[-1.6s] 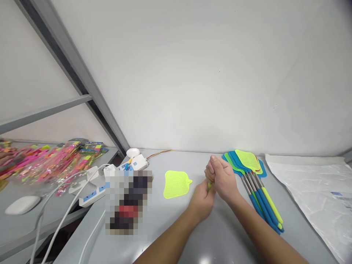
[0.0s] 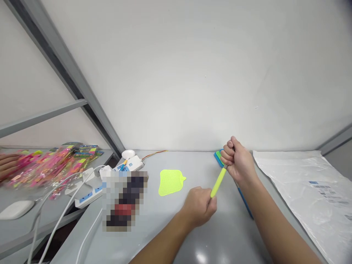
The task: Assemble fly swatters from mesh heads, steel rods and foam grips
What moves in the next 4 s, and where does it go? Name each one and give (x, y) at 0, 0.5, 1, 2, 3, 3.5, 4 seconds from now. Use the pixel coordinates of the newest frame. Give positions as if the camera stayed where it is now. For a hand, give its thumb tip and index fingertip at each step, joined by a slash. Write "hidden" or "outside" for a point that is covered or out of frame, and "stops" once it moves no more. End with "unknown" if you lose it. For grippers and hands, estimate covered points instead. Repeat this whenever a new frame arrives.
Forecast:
lime green mesh swatter head: (171, 182) (171, 182) (176, 186) (217, 156) (217, 157) (215, 157) (214, 156)
telescopic steel rod: (229, 153) (188, 166) (184, 170) (210, 184) (205, 184) (204, 186) (201, 186)
lime green foam grip: (218, 183) (204, 193) (189, 203) (200, 216) (195, 214) (193, 216) (190, 216)
left hand: (215, 199)/(208, 206) (190, 174)/(194, 182) (180, 169)/(191, 186) (209, 182)/(217, 196) (205, 179)/(211, 196) (203, 178)/(205, 195) (201, 178)/(202, 194)
right hand: (232, 136)/(232, 147) (196, 153)/(186, 155) (190, 182)/(189, 180) (224, 162)/(223, 165) (221, 163)/(218, 166) (219, 164)/(219, 167) (217, 164)/(215, 165)

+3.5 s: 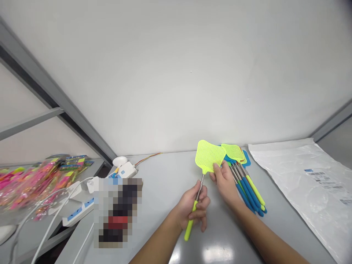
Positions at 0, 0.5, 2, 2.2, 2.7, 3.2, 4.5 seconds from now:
lime green mesh swatter head: (210, 156) (208, 156) (184, 151) (161, 152) (157, 162) (157, 164) (153, 160)
telescopic steel rod: (200, 188) (197, 188) (189, 181) (180, 177) (178, 182) (181, 181) (187, 192)
lime green foam grip: (191, 221) (187, 223) (195, 212) (194, 195) (195, 200) (199, 196) (223, 231)
left hand: (199, 180)/(202, 198) (197, 180)/(199, 197) (188, 173)/(195, 187) (176, 172)/(188, 175) (167, 167)/(176, 164) (170, 168)/(180, 171) (172, 171)/(182, 177)
right hand: (214, 164)/(214, 166) (211, 164)/(210, 165) (202, 174)/(199, 179) (191, 191)/(190, 193) (189, 192)/(186, 202) (191, 191)/(189, 196) (188, 194)/(197, 207)

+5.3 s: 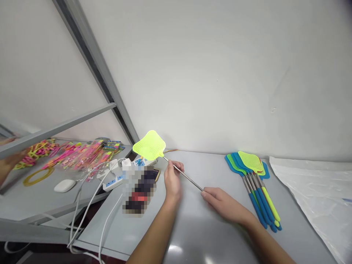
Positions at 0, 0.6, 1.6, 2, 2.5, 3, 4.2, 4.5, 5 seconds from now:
lime green mesh swatter head: (150, 146) (137, 133) (124, 106) (111, 86) (106, 82) (108, 78) (102, 59) (100, 55) (107, 28)
telescopic steel rod: (189, 179) (185, 171) (182, 160) (182, 154) (177, 156) (176, 150) (145, 133) (146, 123) (164, 117)
lime green foam grip: hidden hidden hidden hidden hidden hidden (240, 202) (231, 205) (233, 206)
left hand: (172, 162)/(180, 169) (181, 166)/(189, 174) (195, 169)/(204, 179) (185, 157)/(198, 164) (189, 165)/(201, 174) (189, 160)/(200, 169) (200, 169)/(211, 175) (197, 168)/(207, 175) (211, 174)/(224, 176)
right hand: (202, 192)/(210, 204) (209, 194)/(220, 206) (218, 196)/(224, 207) (229, 202)/(239, 216) (229, 209)/(239, 223) (238, 211)/(248, 226) (236, 200)/(239, 210) (230, 205)/(233, 215) (231, 207)/(233, 217)

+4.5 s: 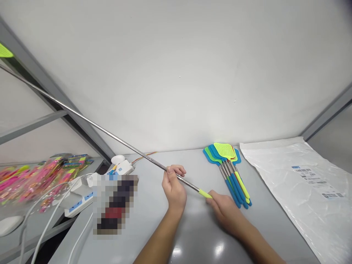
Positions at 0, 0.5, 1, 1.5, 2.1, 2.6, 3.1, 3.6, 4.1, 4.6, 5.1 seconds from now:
lime green mesh swatter head: (3, 51) (7, 14) (54, 63) (53, 97) (122, 92) (125, 100) (105, 127) (159, 131) (149, 149) (169, 160) (180, 157)
telescopic steel rod: (105, 131) (127, 121) (147, 138) (144, 155) (174, 151) (174, 152) (163, 168) (190, 169) (185, 178) (194, 182) (201, 180)
left hand: (169, 169)/(181, 175) (184, 173)/(197, 172) (189, 172)/(200, 181) (157, 163)/(171, 163) (193, 172)/(206, 177) (189, 168)/(199, 176) (153, 157)/(166, 156) (196, 170)/(207, 179) (168, 163)/(180, 169) (156, 159)/(164, 156) (183, 163)/(187, 168)

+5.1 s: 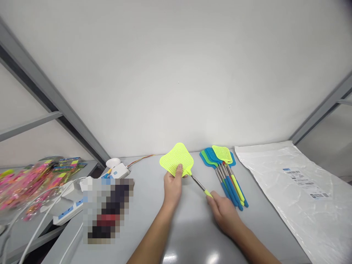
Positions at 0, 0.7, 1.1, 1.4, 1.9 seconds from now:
lime green mesh swatter head: (178, 160) (216, 146) (217, 147) (216, 149) (213, 153)
telescopic steel rod: (198, 183) (228, 166) (226, 165) (226, 167) (223, 169)
lime green foam grip: (211, 197) (237, 179) (234, 177) (234, 179) (233, 183)
left hand: (181, 165)/(184, 171) (211, 190)/(210, 201) (209, 188)/(210, 200) stops
right hand: (208, 197)/(211, 206) (238, 179)/(235, 179) (233, 176)/(231, 177) (233, 178)/(230, 176) (231, 179)/(229, 175)

